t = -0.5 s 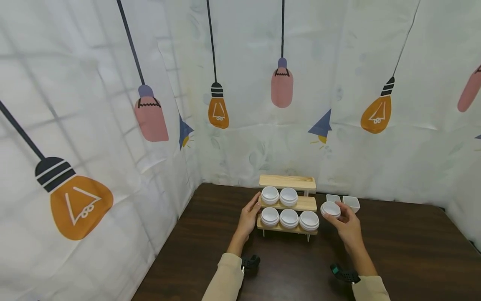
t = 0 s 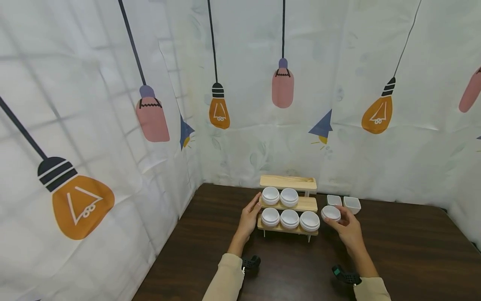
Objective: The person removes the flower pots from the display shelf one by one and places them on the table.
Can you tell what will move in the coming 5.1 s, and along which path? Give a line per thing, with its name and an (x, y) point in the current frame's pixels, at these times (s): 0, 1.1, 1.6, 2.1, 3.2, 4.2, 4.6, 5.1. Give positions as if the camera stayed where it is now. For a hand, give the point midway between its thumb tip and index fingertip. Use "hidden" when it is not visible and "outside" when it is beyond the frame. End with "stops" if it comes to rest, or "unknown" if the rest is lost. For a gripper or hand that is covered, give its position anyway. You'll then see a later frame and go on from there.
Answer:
right hand: (326, 214) (333, 219) (332, 219) (331, 219) (331, 217) (342, 215) (327, 202) (294, 196)

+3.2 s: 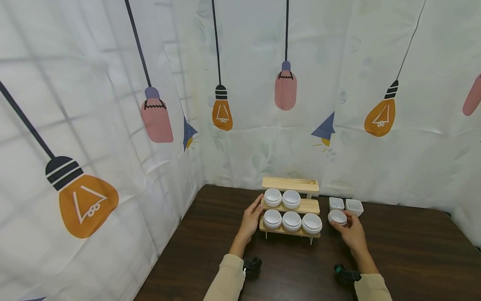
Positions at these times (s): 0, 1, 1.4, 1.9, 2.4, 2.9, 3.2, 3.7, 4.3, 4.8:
round white pot: (292, 199) (292, 199) (292, 199) (292, 199) (292, 199) (291, 199) (291, 199) (291, 199) (297, 198) (302, 200)
right hand: (334, 219) (345, 217) (329, 204) (296, 197) (286, 198) (284, 197) (284, 198) (285, 199) (290, 197) (296, 198)

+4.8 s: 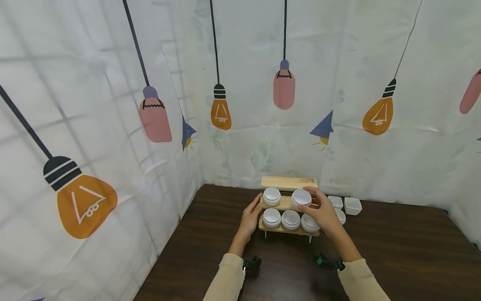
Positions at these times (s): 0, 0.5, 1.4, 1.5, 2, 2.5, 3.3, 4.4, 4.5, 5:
round white pot: (301, 199) (307, 202) (319, 207) (320, 207) (330, 207) (337, 207) (349, 210) (355, 218) (355, 218) (356, 222)
right hand: (295, 197) (301, 201) (312, 207) (314, 206) (325, 206) (332, 206) (344, 209) (351, 218) (351, 218) (353, 222)

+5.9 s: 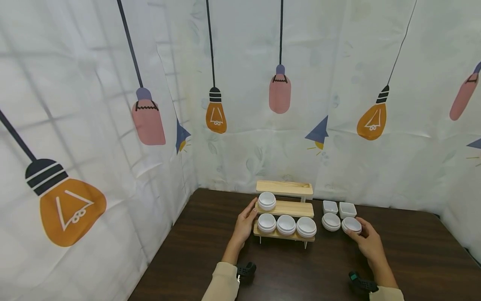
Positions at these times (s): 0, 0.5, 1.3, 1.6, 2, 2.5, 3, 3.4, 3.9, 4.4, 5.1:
right hand: (348, 226) (348, 226) (351, 224) (355, 222) (354, 211) (330, 207) (309, 210) (295, 213) (280, 205) (273, 200) (262, 201)

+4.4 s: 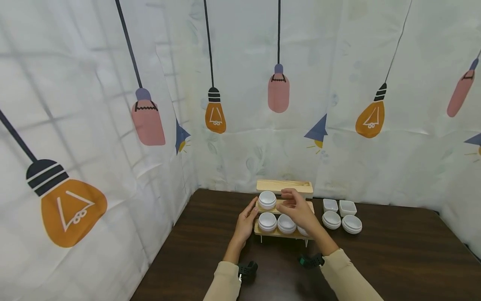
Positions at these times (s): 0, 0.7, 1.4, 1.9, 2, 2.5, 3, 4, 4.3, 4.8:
round white pot: (268, 200) (267, 201) (267, 200) (267, 200) (267, 200) (269, 199) (276, 197) (294, 204) (301, 207) (313, 210)
right hand: (273, 199) (262, 200) (261, 200) (261, 200) (261, 200) (263, 199) (270, 198) (288, 204) (295, 208) (309, 210)

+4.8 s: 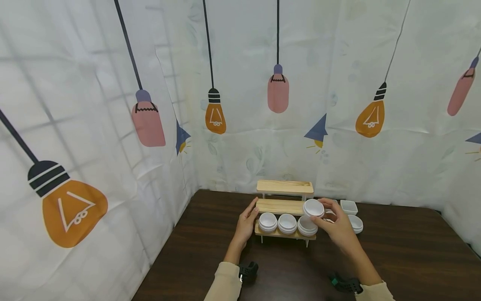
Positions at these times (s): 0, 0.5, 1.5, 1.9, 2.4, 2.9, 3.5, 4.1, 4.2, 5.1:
round white pot: (313, 210) (324, 212) (333, 225) (333, 228) (333, 232) stops
right hand: (309, 210) (319, 213) (329, 225) (329, 228) (329, 234) (330, 236) stops

